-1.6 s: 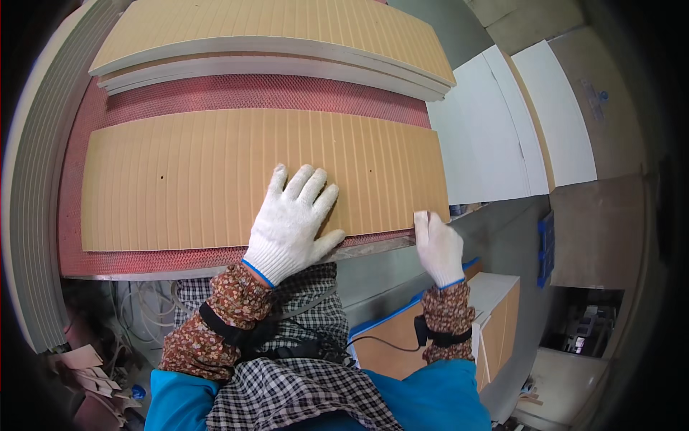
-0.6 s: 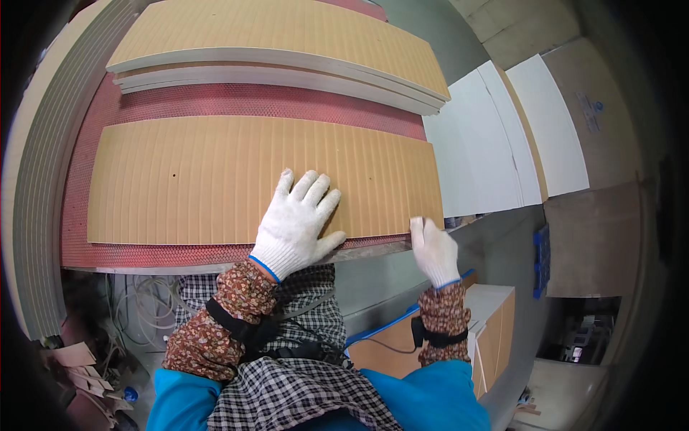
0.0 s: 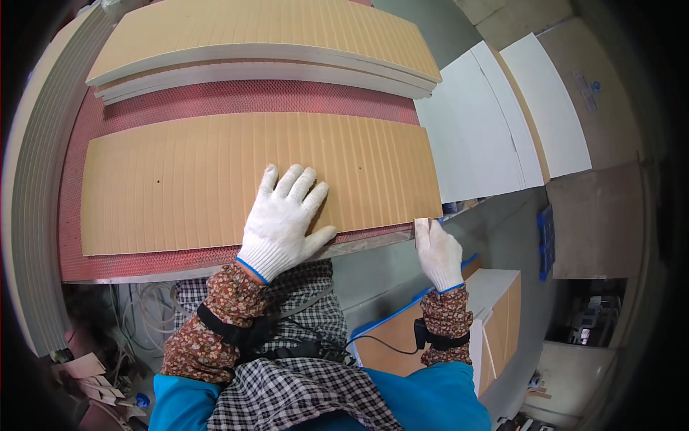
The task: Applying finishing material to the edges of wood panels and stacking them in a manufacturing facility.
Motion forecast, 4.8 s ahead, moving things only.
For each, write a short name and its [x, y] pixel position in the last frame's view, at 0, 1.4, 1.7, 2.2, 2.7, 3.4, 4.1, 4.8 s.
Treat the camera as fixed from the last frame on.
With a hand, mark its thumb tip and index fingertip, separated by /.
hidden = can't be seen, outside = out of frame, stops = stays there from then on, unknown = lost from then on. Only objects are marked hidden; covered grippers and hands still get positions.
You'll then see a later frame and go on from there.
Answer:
small white sanding pad: [422, 225] [421, 217] [409, 141] [409, 151] [412, 189] [404, 143] [401, 116] [406, 182]
right hand: [422, 221]/[426, 231] [422, 212]/[426, 224] [408, 136]/[412, 151] [410, 147]/[413, 161] [411, 184]/[418, 196] [403, 140]/[411, 154] [397, 114]/[403, 126] [404, 178]/[411, 192]

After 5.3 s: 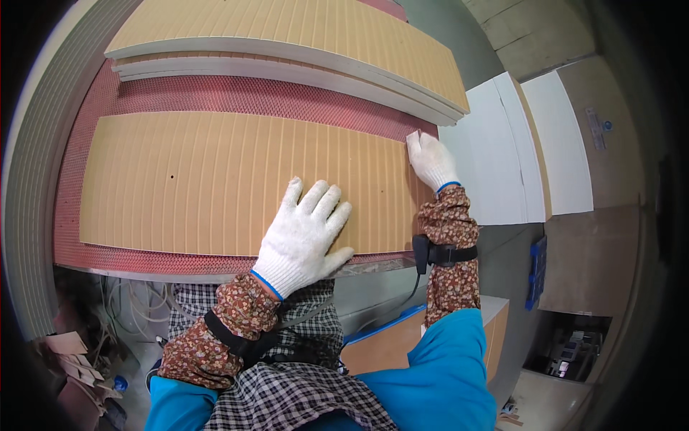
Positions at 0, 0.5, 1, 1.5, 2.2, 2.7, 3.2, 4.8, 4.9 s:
small white sanding pad: [413, 138] [414, 159] [412, 165] [430, 247] [430, 249] [427, 173] [426, 176] [437, 250] [437, 247]
right hand: [410, 135]/[415, 148] [411, 155]/[415, 168] [413, 163]/[414, 177] [432, 244]/[430, 256] [432, 246]/[432, 258] [429, 169]/[429, 182] [427, 175]/[426, 186] [438, 246]/[435, 258] [438, 245]/[437, 256]

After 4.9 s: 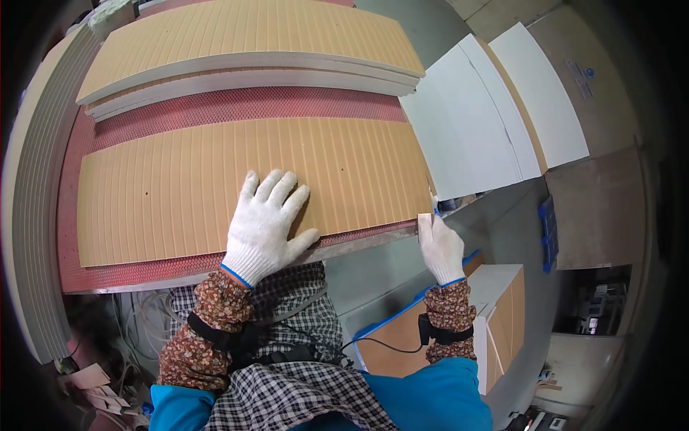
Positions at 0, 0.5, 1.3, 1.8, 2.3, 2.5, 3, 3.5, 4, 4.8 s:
small white sanding pad: [424, 220] [414, 173] [417, 187] [411, 158] [406, 135] [417, 184] [430, 221] [418, 160] [411, 130] [406, 117]
right hand: [424, 216]/[428, 229] [413, 169]/[418, 183] [417, 183]/[421, 196] [411, 154]/[415, 166] [403, 130]/[408, 142] [416, 180]/[422, 192] [432, 216]/[432, 233] [417, 155]/[422, 167] [410, 124]/[412, 138] [406, 113]/[408, 126]

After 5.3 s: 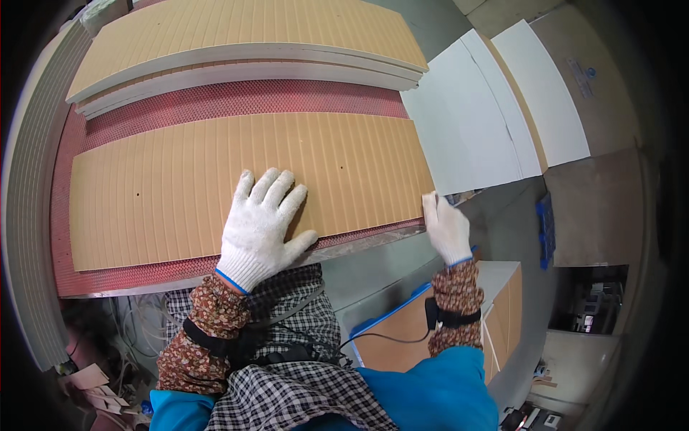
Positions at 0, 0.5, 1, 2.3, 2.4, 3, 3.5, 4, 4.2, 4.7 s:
small white sanding pad: [428, 199] [434, 217] [431, 190] [428, 161] [426, 153] [425, 160] [439, 229] [441, 181] [442, 177] hidden
left hand: [309, 233]/[299, 187] [307, 232]/[297, 187] [304, 236]/[296, 189] [307, 238]/[298, 190] [308, 239]/[298, 190] [307, 236]/[298, 188] [311, 231]/[300, 192] [160, 229]/[137, 213] [120, 231]/[94, 219] [120, 236]/[105, 237]
right hand: [428, 197]/[432, 209] [435, 215]/[435, 224] [431, 188]/[435, 198] [424, 156]/[428, 169] [422, 147]/[425, 160] [423, 155]/[426, 169] [440, 228]/[437, 231] [443, 174]/[440, 175] [439, 173]/[442, 170] unknown

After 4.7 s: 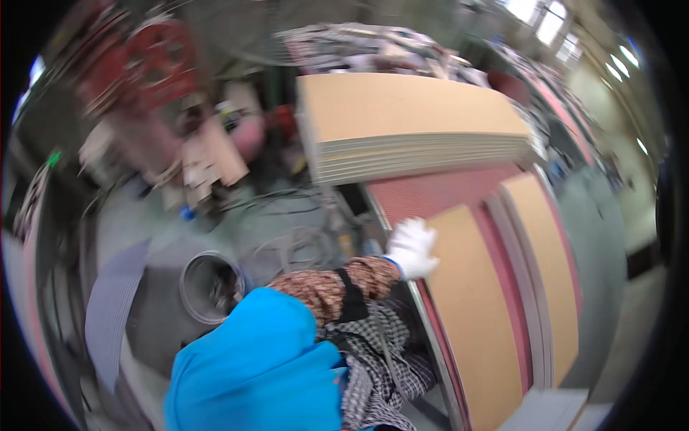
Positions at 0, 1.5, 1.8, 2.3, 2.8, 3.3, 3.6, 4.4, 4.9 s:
grooved tan wood panel: [476, 321] [476, 321] [476, 321] [476, 321] [476, 321] [476, 321] [476, 321] [476, 321] [459, 254]
left hand: [442, 264]/[434, 245] [428, 281]/[441, 249] [431, 281]/[441, 248] [436, 275]/[443, 243] [437, 276]/[443, 242] [440, 270]/[445, 237] stops

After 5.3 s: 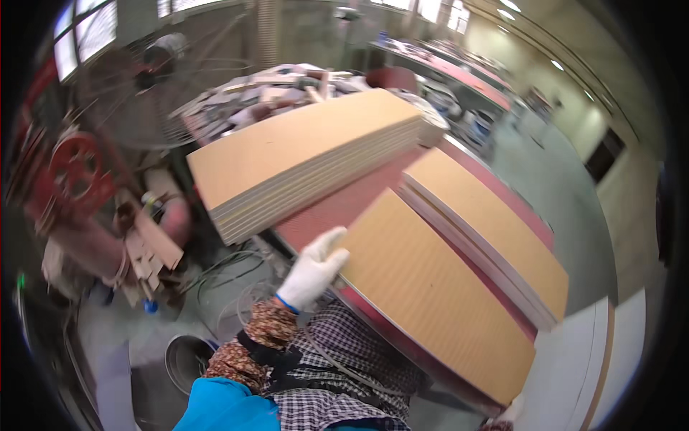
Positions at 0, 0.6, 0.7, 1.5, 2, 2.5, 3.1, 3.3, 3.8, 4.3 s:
grooved tan wood panel: [447, 301] [484, 280] [486, 280] [492, 249] [487, 235] [488, 227] stops
small white sanding pad: hidden [504, 407] [503, 411] [551, 358] [554, 321] [554, 314] [509, 238] [501, 242] stops
left hand: [346, 252]/[343, 231] [417, 180]/[416, 174] [415, 180]/[415, 173] [390, 195]/[377, 182] [396, 189]/[383, 173] [396, 184]/[380, 175] [388, 207]/[385, 201] [392, 195]/[390, 187] [482, 424]/[503, 414] outside
right hand: [520, 390]/[510, 387] [512, 406]/[508, 401] [510, 409]/[505, 406] [560, 358]/[552, 354] [562, 320]/[555, 321] [555, 311]/[549, 319] [501, 247]/[509, 243] [496, 248]/[509, 243] [355, 329]/[335, 324] [331, 347]/[323, 346]

